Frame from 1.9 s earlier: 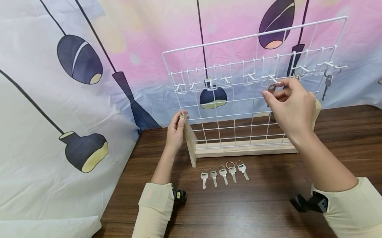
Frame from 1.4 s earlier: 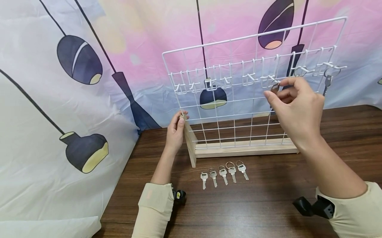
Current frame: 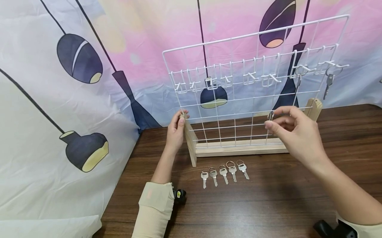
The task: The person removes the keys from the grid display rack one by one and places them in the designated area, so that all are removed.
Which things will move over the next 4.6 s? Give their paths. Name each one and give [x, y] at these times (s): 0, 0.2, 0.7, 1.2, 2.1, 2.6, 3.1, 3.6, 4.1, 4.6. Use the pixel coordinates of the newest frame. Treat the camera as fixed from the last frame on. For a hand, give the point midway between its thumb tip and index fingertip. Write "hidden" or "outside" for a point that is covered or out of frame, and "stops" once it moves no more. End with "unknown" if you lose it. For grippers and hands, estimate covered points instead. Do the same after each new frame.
silver key with ring: [270, 119] [265, 129] [259, 144] [257, 156] [254, 168] stops
right hand: [266, 119] [260, 128] [255, 144] [251, 156] [250, 170] [249, 170] [250, 170] [250, 171] [250, 167] [285, 107]

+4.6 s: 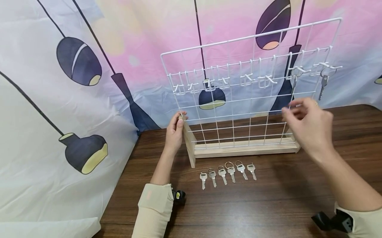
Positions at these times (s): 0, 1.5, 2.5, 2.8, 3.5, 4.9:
silver key with ring: [294, 84] [297, 82] [309, 84] [294, 101] [264, 136] [263, 166]
right hand: [281, 107] [295, 82] [304, 82] [291, 101] [258, 135] [258, 169]

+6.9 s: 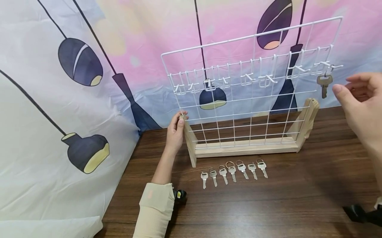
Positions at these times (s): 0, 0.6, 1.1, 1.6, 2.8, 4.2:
silver key with ring: [325, 84] [325, 84] [334, 81] [332, 88] [284, 138] hidden
right hand: [333, 81] [320, 82] [327, 79] [325, 88] [279, 138] unknown

